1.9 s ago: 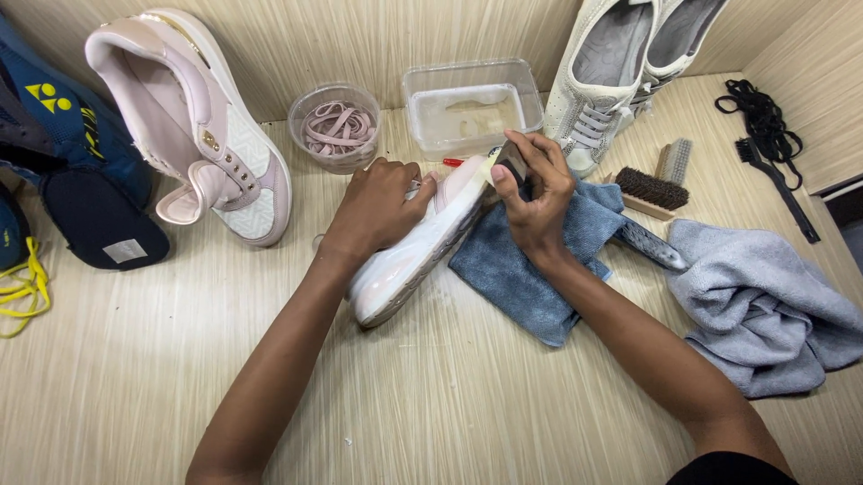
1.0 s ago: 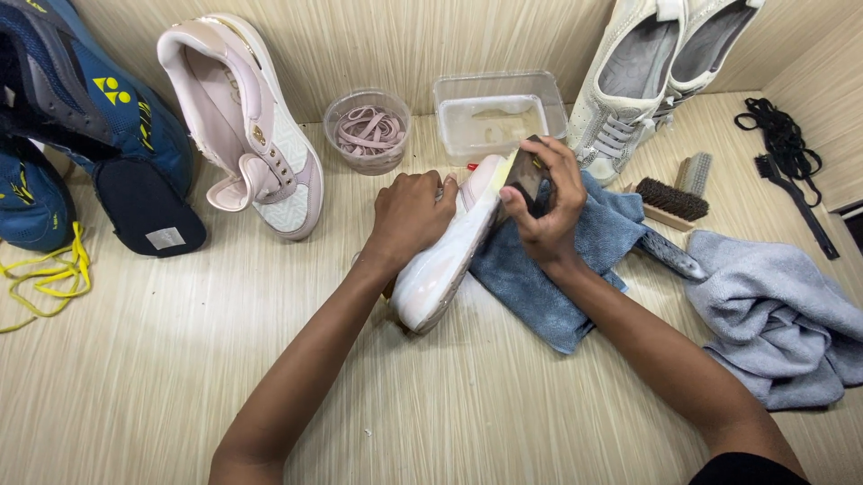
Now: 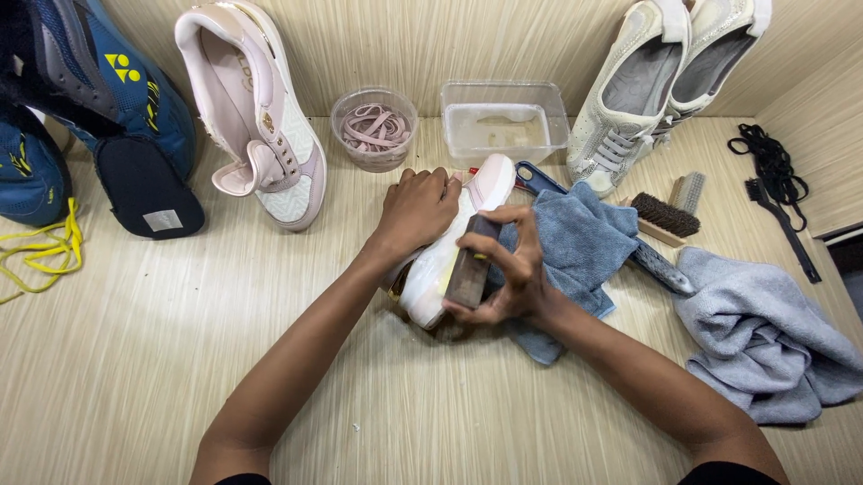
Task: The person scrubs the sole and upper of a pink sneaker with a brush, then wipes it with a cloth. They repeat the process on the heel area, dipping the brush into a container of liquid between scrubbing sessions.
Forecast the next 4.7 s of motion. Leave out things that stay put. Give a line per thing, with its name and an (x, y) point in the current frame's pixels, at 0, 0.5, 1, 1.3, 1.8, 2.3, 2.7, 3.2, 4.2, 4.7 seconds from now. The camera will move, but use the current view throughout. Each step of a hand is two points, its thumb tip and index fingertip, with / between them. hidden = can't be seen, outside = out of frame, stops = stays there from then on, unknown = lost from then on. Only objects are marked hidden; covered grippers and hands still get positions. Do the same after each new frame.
pink and white sneaker: (449, 247) (451, 250) (458, 242) (449, 252) (465, 240) (468, 235) (452, 248) (431, 250) stops
dark block brush with pale yellow bristles: (471, 263) (490, 223) (442, 289) (457, 253) (408, 329) (421, 305) (544, 201) (542, 201) (526, 206) (517, 209)
blue microfiber cloth: (573, 256) (573, 256) (573, 256) (573, 256) (573, 256) (573, 256) (573, 256) (573, 256) (502, 251) (481, 268)
left hand: (456, 180)/(444, 197) (461, 177)/(448, 196) (461, 178)/(446, 192) (463, 181)/(447, 194) (461, 177)/(449, 191) (462, 177)/(447, 192) (464, 177)/(444, 197) (446, 178)/(434, 205) (454, 172)/(432, 213) (450, 177)/(431, 214)
right hand: (444, 309)/(461, 245) (456, 251)/(488, 199) (415, 329)/(436, 268) (427, 284)/(453, 231) (396, 377)/(398, 318) (403, 346)/(412, 284) (568, 154)/(559, 194) (540, 191)/(569, 189) (504, 240)/(502, 227) (506, 279)/(482, 258)

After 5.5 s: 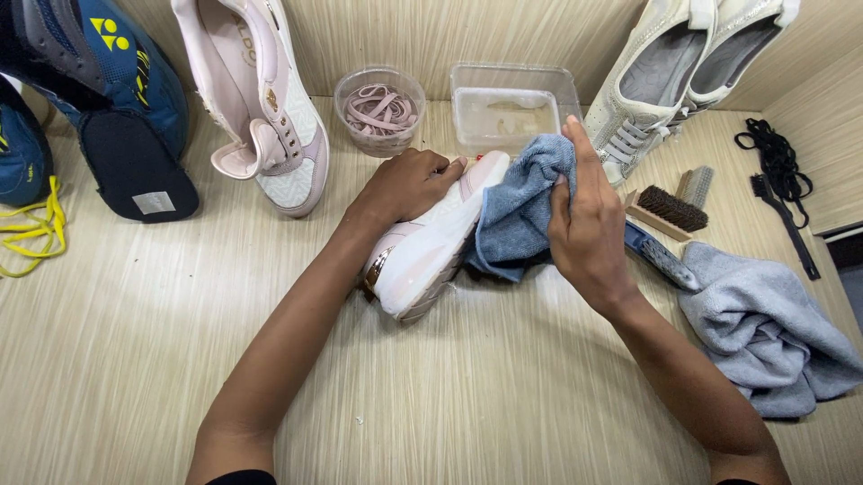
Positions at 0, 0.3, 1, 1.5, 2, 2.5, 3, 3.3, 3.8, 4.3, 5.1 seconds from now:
pink and white sneaker: (431, 238) (429, 245) (443, 237) (431, 239) (435, 252) (429, 247) (431, 253) (431, 257) (430, 262) stops
blue microfiber cloth: (519, 209) (478, 220) (412, 315) (419, 301) (484, 243) (465, 250) (501, 231) (537, 229) (529, 224) (534, 223) (458, 269)
left hand: (464, 166)/(442, 197) (461, 164)/(442, 193) (470, 173)/(430, 199) (466, 175)/(443, 191) (462, 167)/(439, 187) (460, 168)/(440, 187) (464, 173)/(439, 192) (470, 182)/(434, 213) (484, 184)/(431, 224) (485, 184)/(431, 223) (467, 177)/(435, 206)
right hand: (563, 176)/(570, 113) (478, 202)/(493, 153) (401, 343)/(379, 332) (435, 300)/(428, 269) (484, 238)/(475, 219) (455, 295)/(439, 280) (492, 230)/(479, 209) (546, 206)/(527, 189) (520, 209)/(495, 174) (534, 189)/(512, 157) (456, 314)/(445, 267)

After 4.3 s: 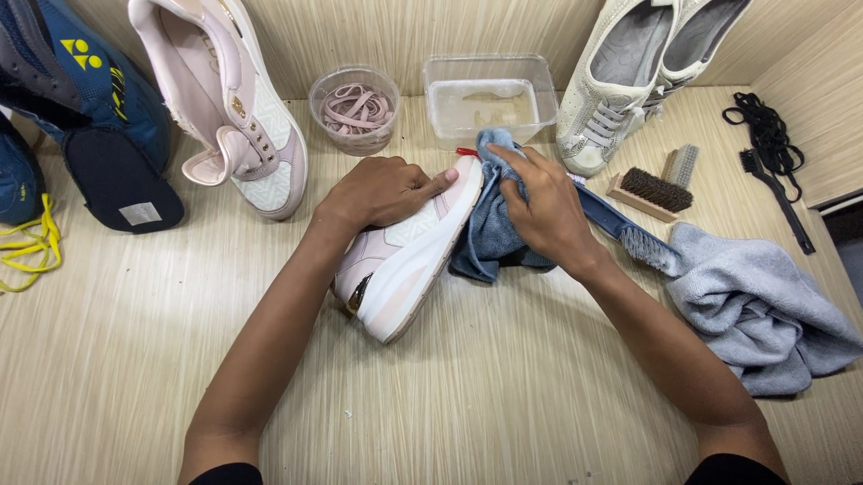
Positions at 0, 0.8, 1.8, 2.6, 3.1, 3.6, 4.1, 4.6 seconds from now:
pink and white sneaker: (409, 252) (412, 256) (416, 251) (427, 237) (430, 236) (418, 257) (409, 222) (389, 225)
blue microfiber cloth: (495, 209) (425, 259) (399, 365) (500, 316) stops
left hand: (458, 174)/(411, 217) (444, 169)/(418, 200) (449, 172)/(407, 202) (447, 180)/(412, 183) (453, 251)/(472, 200) (439, 249)/(484, 233) (436, 140)/(451, 138) (445, 177)/(440, 148)
right hand: (509, 176)/(486, 146) (437, 304)/(424, 259) (405, 427)/(386, 403) (490, 227)/(486, 150) (469, 272)/(490, 186) (495, 310)/(474, 213) (461, 276)/(448, 170) (445, 232)/(432, 170)

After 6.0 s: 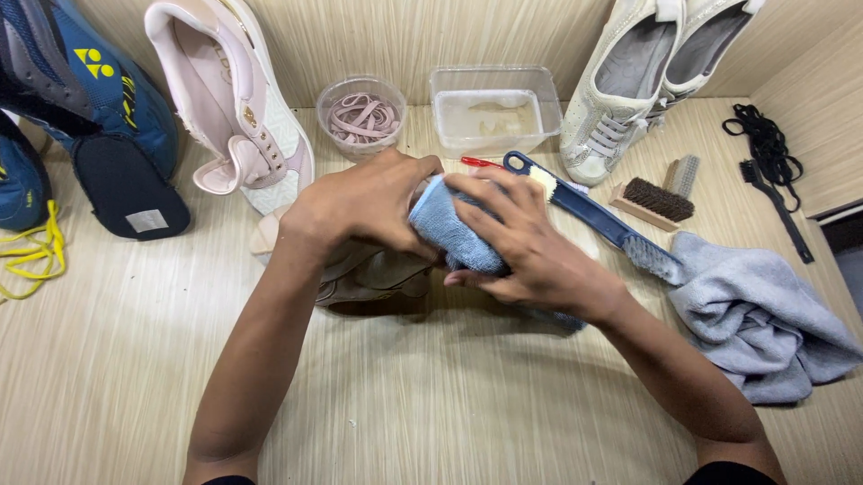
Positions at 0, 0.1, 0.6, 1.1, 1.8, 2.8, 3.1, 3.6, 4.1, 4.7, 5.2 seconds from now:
pink and white sneaker: (380, 263) (378, 261) (380, 256) (376, 236) (386, 225) (387, 239) (382, 243) (368, 252) (368, 247) (374, 252) (365, 237)
blue microfiber cloth: (461, 236) (463, 241) (481, 258) (523, 265) (541, 244) (527, 260) (522, 270) (484, 275) (486, 274) (496, 267) (503, 273)
left hand: (438, 261)/(429, 200) (434, 267)/(419, 205) (435, 277)/(445, 203) (427, 262)/(432, 179) (427, 240)/(424, 160) (422, 259)/(435, 177) (417, 270)/(449, 183) (420, 277)/(456, 190) (419, 270)/(445, 182) (420, 277)/(443, 171) (405, 245)/(416, 166)
right hand: (445, 286)/(445, 210) (439, 290)/(441, 220) (474, 264)/(459, 236) (478, 258)/(459, 209) (506, 196)/(507, 177) (505, 218)/(502, 207) (470, 271)/(448, 247) (421, 281)/(419, 231) (473, 244)/(440, 225) (424, 252)/(412, 229) (481, 206)/(480, 197)

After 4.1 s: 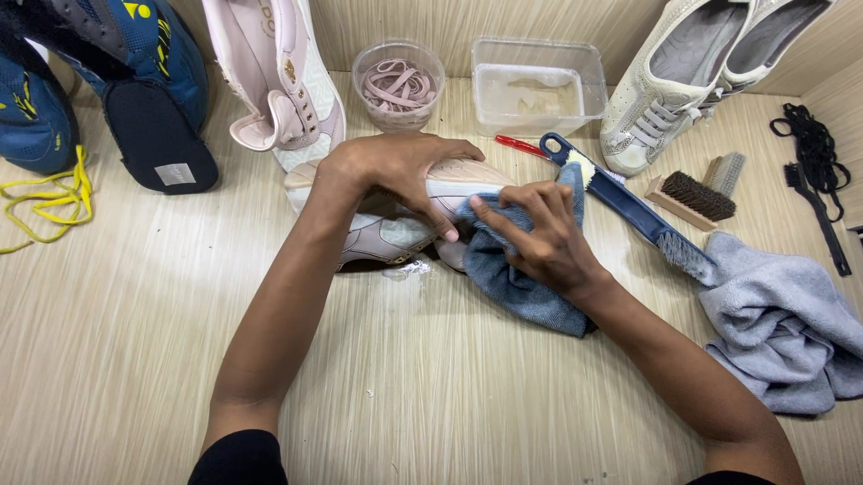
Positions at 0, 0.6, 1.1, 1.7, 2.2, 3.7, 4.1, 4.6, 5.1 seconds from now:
pink and white sneaker: (398, 220) (402, 226) (396, 210) (402, 216) (403, 215) (440, 225) (409, 222) (393, 218) (398, 210)
dark block brush with pale yellow bristles: (580, 168) (580, 168) (580, 168) (580, 168) (580, 168) (580, 168) (580, 168) (580, 168) (560, 171)
blue microfiber cloth: (523, 256) (537, 251) (537, 257) (540, 266) (535, 251) (565, 262) stops
left hand: (451, 247)/(480, 159) (447, 255)/(478, 148) (437, 220)/(452, 141) (454, 218)/(471, 150) (460, 228)/(474, 169) (487, 258)/(533, 196) (478, 234)/(494, 186) (469, 221)/(485, 176) (483, 206)/(504, 163)
right hand: (504, 226)/(473, 203) (456, 229)/(446, 204) (517, 187)/(517, 177) (494, 211)/(484, 200) (538, 174)/(525, 167) (515, 225)/(532, 224) (573, 179)/(542, 181) (580, 179)/(571, 145) (553, 199)/(575, 178)

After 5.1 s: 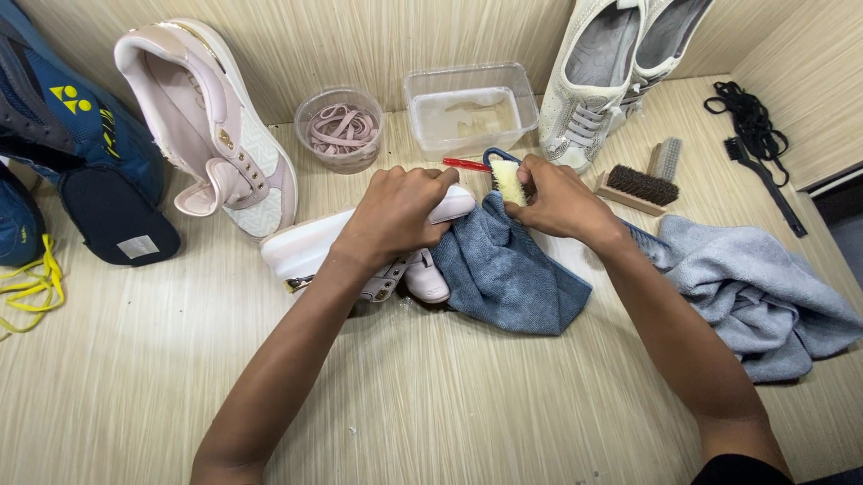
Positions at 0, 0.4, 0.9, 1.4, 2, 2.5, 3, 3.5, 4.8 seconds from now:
pink and white sneaker: (357, 245) (348, 224) (353, 195) (430, 193) (396, 257) (393, 254) (384, 247) (383, 236) (389, 249)
dark block brush with pale yellow bristles: (508, 182) (516, 163) (463, 186) (525, 196) (489, 174) (517, 99) (460, 90) (460, 71) (514, 204)
left hand: (439, 227)/(451, 184) (453, 177)/(462, 145) (415, 154)/(419, 105) (438, 229)/(441, 156) (422, 276)/(451, 221) (457, 268)/(443, 203) (442, 244)/(448, 192) (464, 214)/(462, 172) (468, 254)/(476, 208)
right hand: (506, 210)/(524, 187) (514, 182)/(521, 145) (469, 167)/(425, 197) (515, 167)/(504, 188) (493, 176)/(500, 180) (511, 93)/(528, 57) (465, 109)/(470, 79) (466, 88)/(464, 53) (509, 210)/(521, 199)

